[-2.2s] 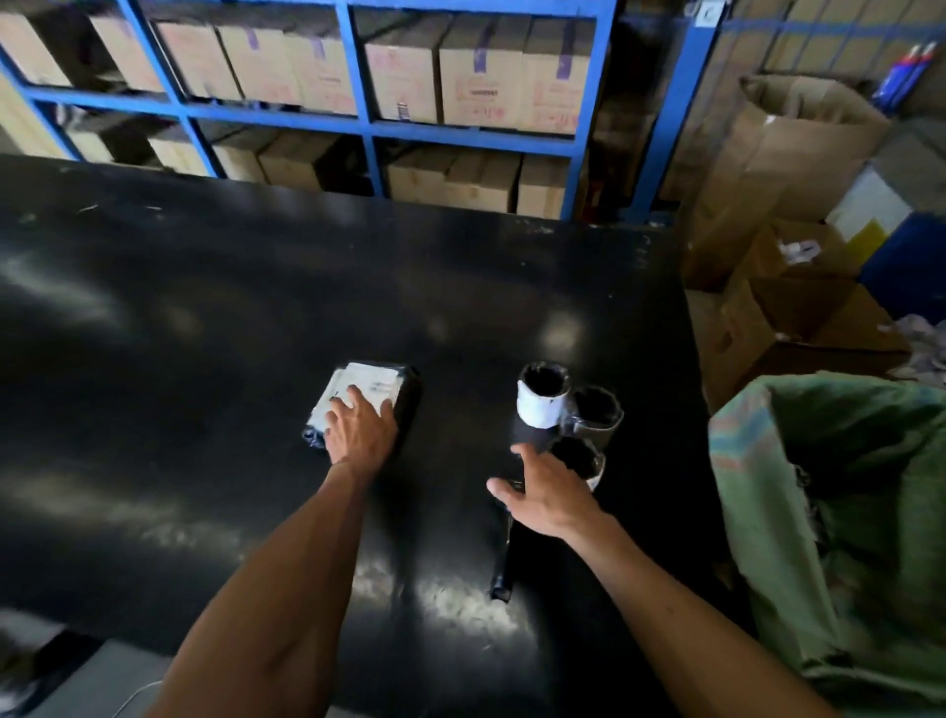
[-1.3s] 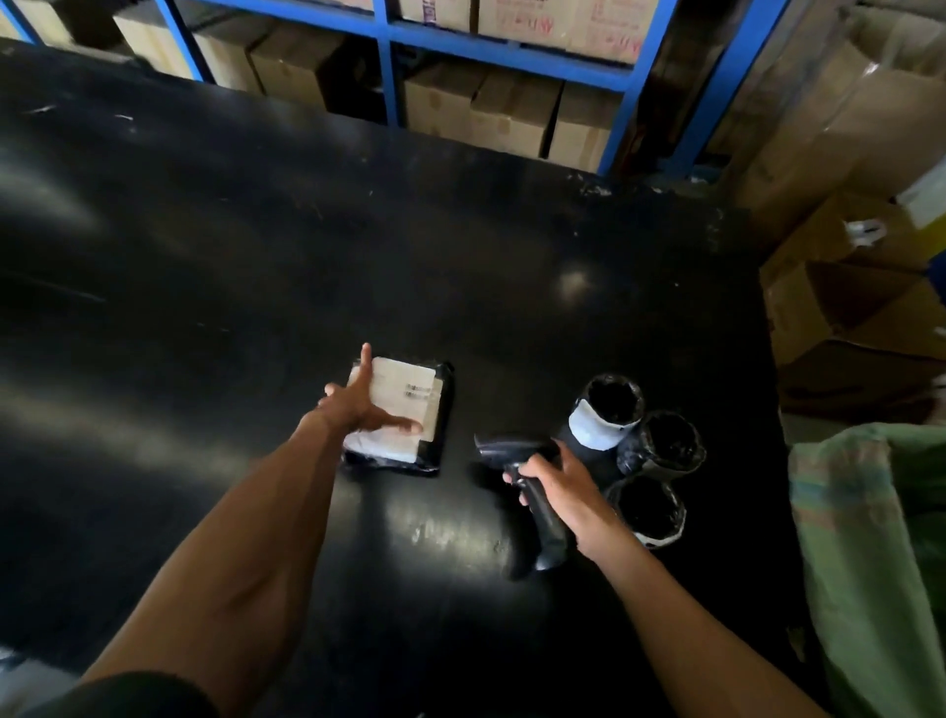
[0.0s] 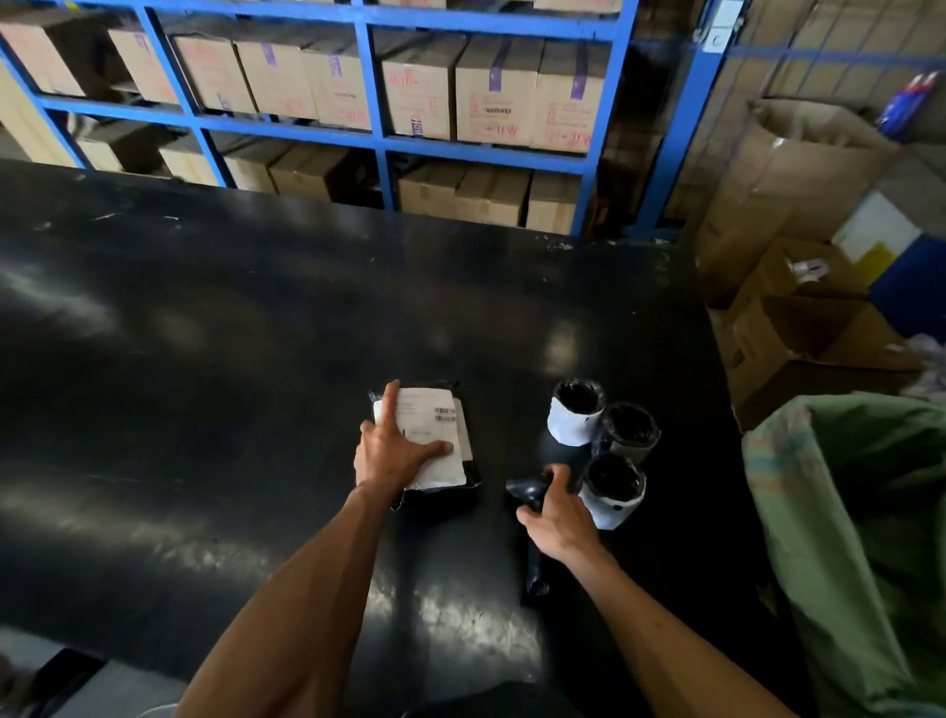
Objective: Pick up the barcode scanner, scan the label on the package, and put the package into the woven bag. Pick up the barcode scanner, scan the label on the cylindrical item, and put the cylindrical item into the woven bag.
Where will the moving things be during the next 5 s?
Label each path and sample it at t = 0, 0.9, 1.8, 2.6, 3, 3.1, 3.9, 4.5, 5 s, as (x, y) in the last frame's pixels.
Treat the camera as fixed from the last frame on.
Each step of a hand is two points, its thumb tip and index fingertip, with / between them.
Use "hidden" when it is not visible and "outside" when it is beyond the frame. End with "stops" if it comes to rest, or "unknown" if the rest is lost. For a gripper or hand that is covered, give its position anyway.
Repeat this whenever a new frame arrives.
black barcode scanner: (531, 521) (567, 540) (567, 540) (567, 540) (567, 540) (564, 541) (543, 548) (564, 449) (564, 453)
flat black package with white label: (426, 438) (906, 472) (851, 632) (861, 640) (875, 640) stops
black cylinder with white label: (612, 490) (612, 490) (612, 490) (612, 490) (612, 490) (612, 490) (575, 453) (470, 419) (473, 424)
left hand: (454, 445)/(398, 383) (844, 427)/(800, 388) (846, 500)/(802, 457) (865, 499)/(807, 456) (761, 464)/(736, 431) (710, 454)/(697, 428) (575, 462)/(575, 427) (473, 426)/(469, 394) (473, 431)/(470, 399)
right hand: (520, 507)/(545, 472) (884, 449)/(922, 425) (840, 608)/(891, 587) (840, 613)/(855, 568) (875, 497)/(873, 483) (817, 492)/(817, 478) (526, 545)/(556, 492) (554, 405)/(560, 398) (554, 406)/(557, 402)

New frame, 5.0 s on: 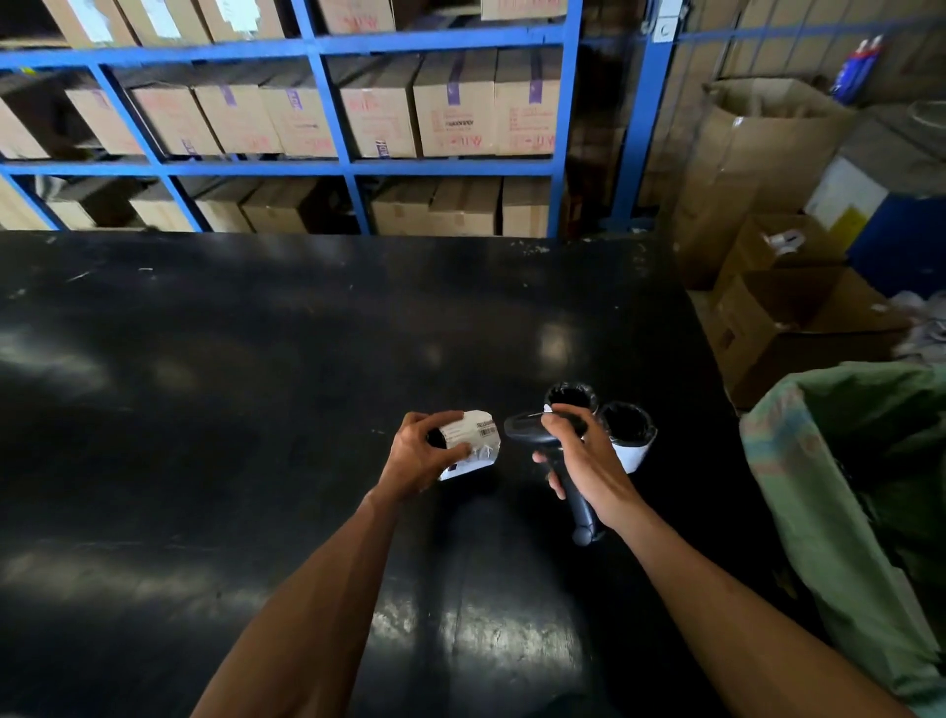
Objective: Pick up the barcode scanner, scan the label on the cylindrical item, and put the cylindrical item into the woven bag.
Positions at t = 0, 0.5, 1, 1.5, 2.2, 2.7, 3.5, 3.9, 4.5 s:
black barcode scanner: (559, 462) (583, 528) (590, 544) (590, 544) (590, 544) (590, 544) (590, 544) (590, 544) (599, 545)
black cylinder with white label: (466, 443) (484, 459) (628, 439) (916, 426) (885, 506) (846, 485) (857, 491) stops
left hand: (466, 450)/(460, 417) (488, 462)/(479, 429) (628, 441)/(608, 414) (868, 397)/(845, 384) (835, 420)/(788, 383) (838, 411)/(790, 380) (770, 404)/(732, 386) (633, 451)/(649, 396) (612, 449)/(635, 393)
right hand: (542, 416)/(546, 411) (567, 523)/(593, 484) (650, 457)/(660, 449) (940, 436)/outside (880, 513)/(894, 479) (841, 497)/(849, 470) (877, 420)/(879, 406) (664, 511)/(668, 479) (594, 545)/(596, 494)

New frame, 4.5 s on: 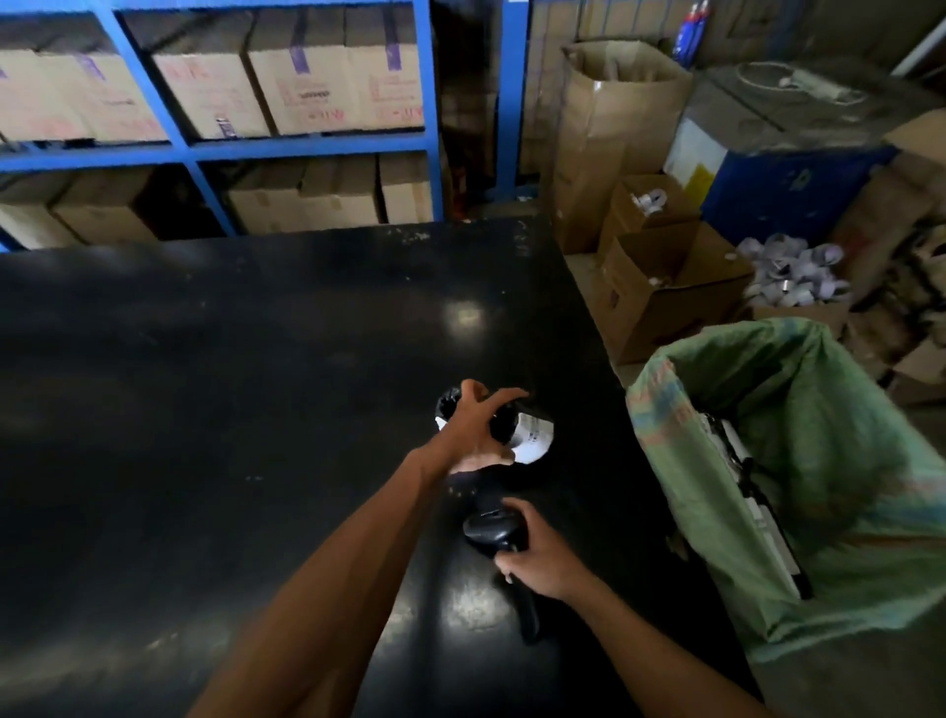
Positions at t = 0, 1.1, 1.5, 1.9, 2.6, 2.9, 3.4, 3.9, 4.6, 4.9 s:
black barcode scanner: (507, 557) (487, 479) (510, 515) (510, 557) (531, 546) (540, 541) stops
black cylinder with white label: (522, 432) (401, 477) (407, 468) (418, 470) (669, 397) (786, 395) (764, 488) (731, 476) (776, 474) (771, 477)
left hand: (506, 457)/(521, 394) (380, 495)/(411, 442) (390, 490)/(403, 431) (414, 503)/(401, 441) (684, 443)/(651, 381) (761, 414)/(727, 356) (704, 390)/(665, 354) (702, 396)/(666, 355) (711, 389)/(663, 360) (595, 411)/(554, 383)
right hand: (500, 563)/(498, 505) (481, 505)/(482, 456) (496, 524)/(503, 474) (491, 551)/(521, 507) (674, 396)/(699, 376) (794, 389)/(815, 370) (770, 495)/(776, 464) (735, 489)/(748, 461) (760, 433)/(769, 426) (735, 405)/(744, 390)

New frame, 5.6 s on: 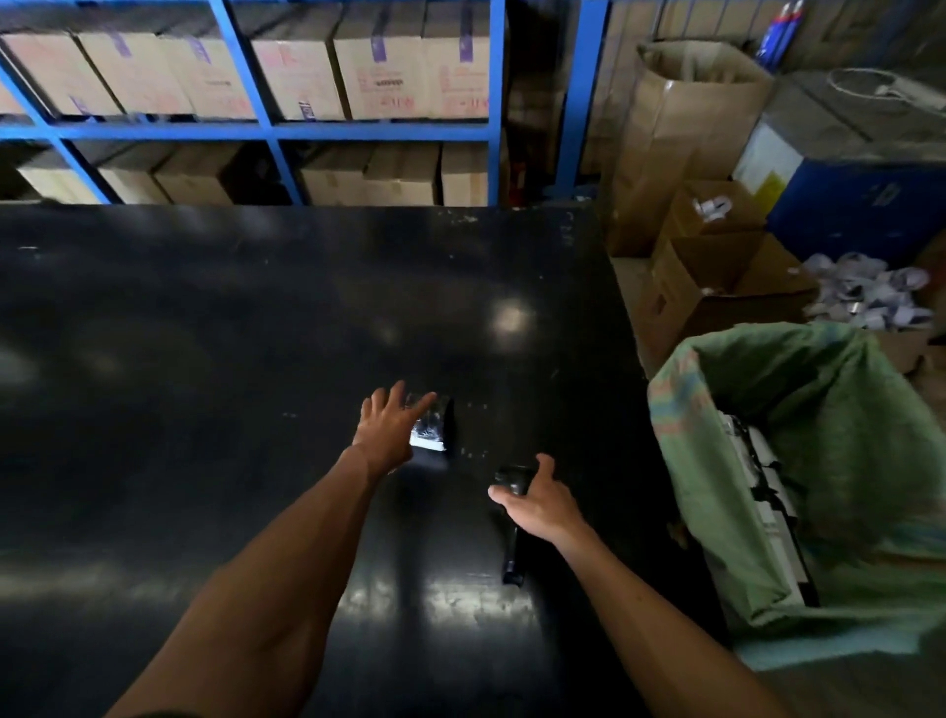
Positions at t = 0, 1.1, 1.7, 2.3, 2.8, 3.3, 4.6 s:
black barcode scanner: (514, 512) (499, 424) (505, 420) (516, 505) (524, 506) (532, 506) (532, 506)
black cylinder with white label: (427, 423) (416, 410) (422, 404) (442, 403) (678, 385) (858, 510) (840, 540)
left hand: (405, 447)/(431, 390) (406, 411)/(416, 384) (405, 406)/(417, 381) (419, 412)/(425, 384) (641, 397)/(645, 377) (754, 436)/(700, 399) (723, 441)/(683, 399)
right hand: (492, 489)/(541, 458) (476, 412)/(493, 376) (482, 389)/(500, 372) (502, 501)/(530, 465) (666, 382)/(697, 367) (831, 520)/(863, 491) (783, 432)/(810, 429)

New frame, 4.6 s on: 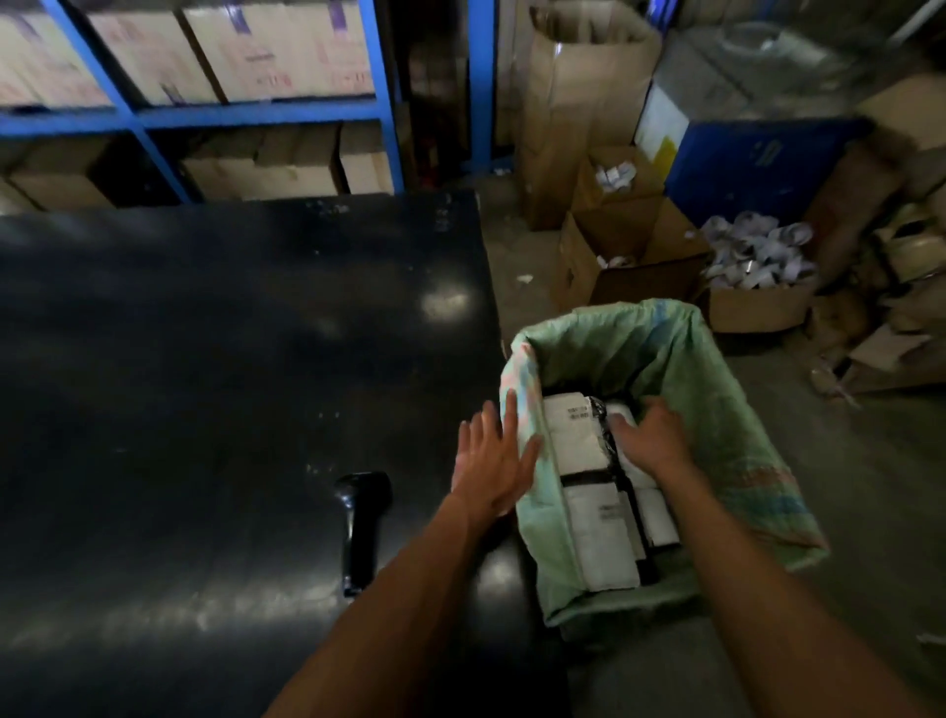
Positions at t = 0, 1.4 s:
black barcode scanner: (356, 524) (470, 463)
left hand: (535, 436)/(506, 394) (321, 525)/(296, 494)
right hand: (606, 415)/(640, 407) (462, 469)/(493, 426)

